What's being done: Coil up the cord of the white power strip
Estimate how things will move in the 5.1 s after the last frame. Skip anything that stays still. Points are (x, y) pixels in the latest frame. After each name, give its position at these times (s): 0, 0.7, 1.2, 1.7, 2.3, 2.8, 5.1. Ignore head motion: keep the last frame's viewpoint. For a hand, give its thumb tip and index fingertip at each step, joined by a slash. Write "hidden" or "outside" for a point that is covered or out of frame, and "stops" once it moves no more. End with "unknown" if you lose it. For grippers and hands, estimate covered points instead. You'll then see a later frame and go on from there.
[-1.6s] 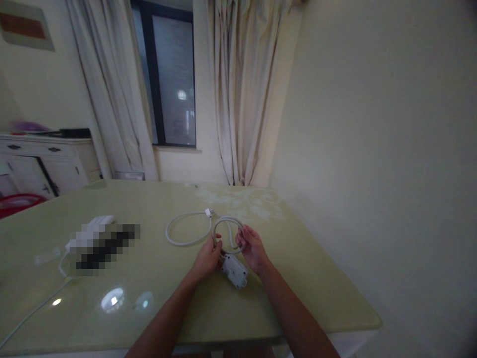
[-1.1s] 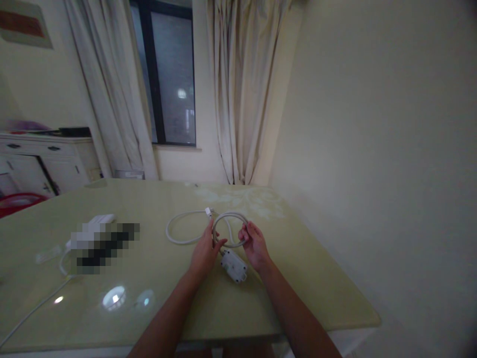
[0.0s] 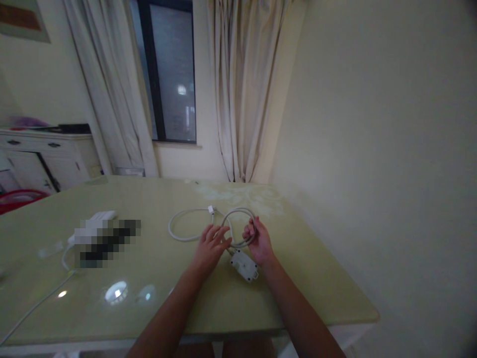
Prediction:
white power strip with cord: (244, 266) (247, 273) (248, 274) (249, 273) (248, 276) (244, 269) (241, 247)
left hand: (225, 245)/(232, 241) (231, 252)/(237, 253) (231, 255)/(237, 255) (233, 255)/(239, 255) (233, 253)/(242, 248) (228, 245)/(239, 235) (235, 251)/(239, 245)
right hand: (256, 216)/(250, 222) (248, 222)/(243, 223) (247, 222)/(242, 225) (245, 223)/(236, 228) (252, 218)/(242, 224) (251, 218)/(243, 227) (232, 230)/(226, 235)

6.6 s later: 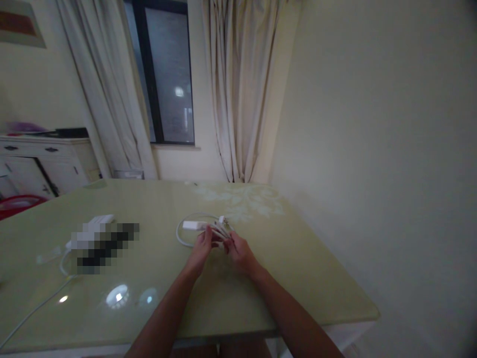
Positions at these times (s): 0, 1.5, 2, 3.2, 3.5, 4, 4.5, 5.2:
white power strip with cord: (192, 226) (219, 261) (223, 268) (221, 277) (227, 278) (227, 276) (224, 283) (228, 294)
left hand: (211, 225)/(223, 232) (211, 225)/(215, 237) (219, 227)/(219, 227) (214, 230)/(215, 225) (215, 230)/(217, 226) (214, 230)/(214, 228) (222, 240)/(229, 232) (209, 237)/(216, 231)
right hand: (225, 239)/(225, 246) (225, 246)/(226, 248) (234, 239)/(234, 244) (229, 242)/(227, 244) (234, 233)/(229, 242) (231, 236)/(230, 245) (226, 245)/(225, 250) (226, 246)/(224, 247)

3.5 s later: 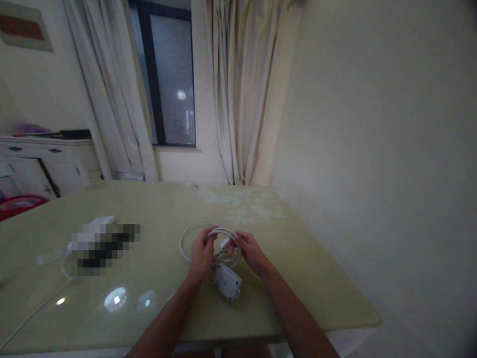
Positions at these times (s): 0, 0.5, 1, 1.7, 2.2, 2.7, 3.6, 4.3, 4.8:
white power strip with cord: (227, 281) (227, 279) (224, 286) (227, 298) (235, 294) (232, 277) (246, 268) stops
left hand: (215, 233)/(217, 229) (214, 232)/(215, 230) (222, 243)/(229, 234) (209, 240)/(216, 234) (213, 230)/(213, 227) (216, 234)/(217, 225) (222, 245)/(231, 236) (224, 252)/(238, 241) (223, 253)/(237, 242)
right hand: (235, 236)/(229, 245) (232, 239)/(230, 248) (227, 247)/(225, 252) (226, 248)/(224, 250) (229, 239)/(227, 245) (245, 225)/(243, 226) (249, 224)/(247, 225) stops

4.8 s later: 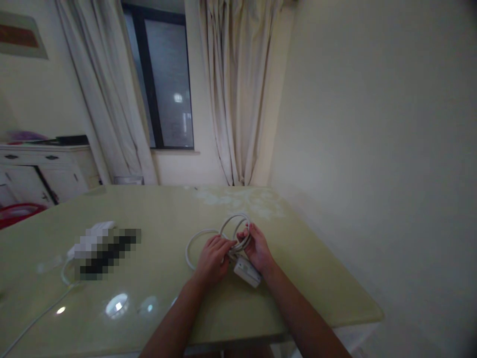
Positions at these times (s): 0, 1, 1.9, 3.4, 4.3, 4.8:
white power strip with cord: (247, 271) (227, 251) (196, 213) (251, 261) (278, 315) (278, 300)
left hand: (225, 254)/(238, 243) (218, 245)/(225, 238) (208, 229)/(210, 228) (233, 256)/(235, 254) (252, 283)/(251, 283) (249, 277)/(248, 276)
right hand: (250, 225)/(248, 227) (245, 226)/(243, 228) (241, 227)/(240, 232) stops

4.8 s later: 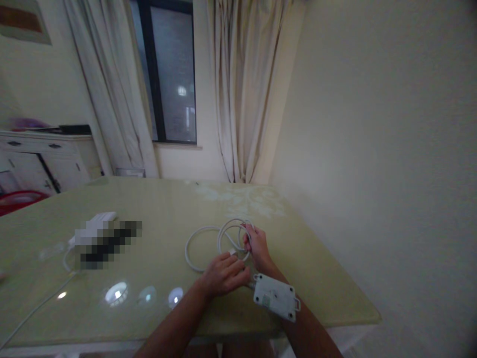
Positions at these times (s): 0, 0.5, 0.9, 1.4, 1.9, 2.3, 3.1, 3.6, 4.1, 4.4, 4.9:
white power strip with cord: (275, 297) (251, 243) (246, 235) (236, 225) (212, 212) (228, 225) (220, 222) (199, 215) (216, 215) (211, 215) (184, 217)
left hand: (247, 274)/(246, 273) (235, 249)/(231, 254) (232, 244)/(227, 248) (225, 237)/(225, 239) (215, 228)/(220, 242) (231, 239)/(233, 247) (228, 236)/(235, 236) (217, 228)/(221, 233) (229, 235)/(229, 245) (228, 234)/(228, 241) (199, 221)/(202, 224)
right hand: (245, 223)/(240, 228) (249, 223)/(246, 224) (255, 222)/(251, 228) (255, 220)/(251, 225) (257, 219)/(253, 227) (248, 223)/(243, 226) (232, 235)/(226, 231) (238, 231)/(231, 225) (231, 239)/(226, 231) (225, 246)/(224, 229) (223, 247)/(214, 239)

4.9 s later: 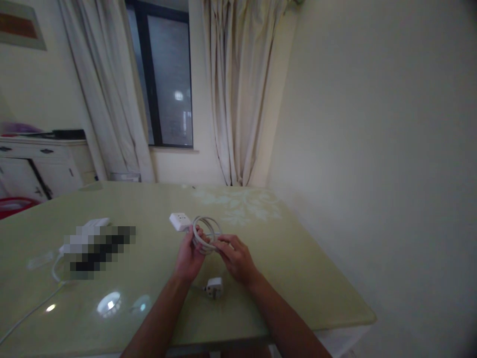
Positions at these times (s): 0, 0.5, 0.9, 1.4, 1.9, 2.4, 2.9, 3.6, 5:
white power strip with cord: (180, 221) (186, 220) (181, 221) (169, 217) (163, 220) (189, 220) (201, 218) (213, 222) (200, 219)
left hand: (195, 225)/(198, 228) (202, 227)/(205, 229) (186, 227)/(187, 230) (182, 223)/(187, 229) (183, 221)/(187, 229) (193, 227)/(192, 235) (200, 231)/(197, 240) (209, 242)/(208, 251) (221, 238)/(217, 245)
right hand: (219, 250)/(210, 243) (213, 254)/(215, 235) (215, 253)/(215, 237) (248, 226)/(246, 224) (240, 236)/(241, 240) (253, 227)/(252, 230) (264, 221)/(263, 214) (273, 223)/(273, 213) (230, 243)/(225, 230)

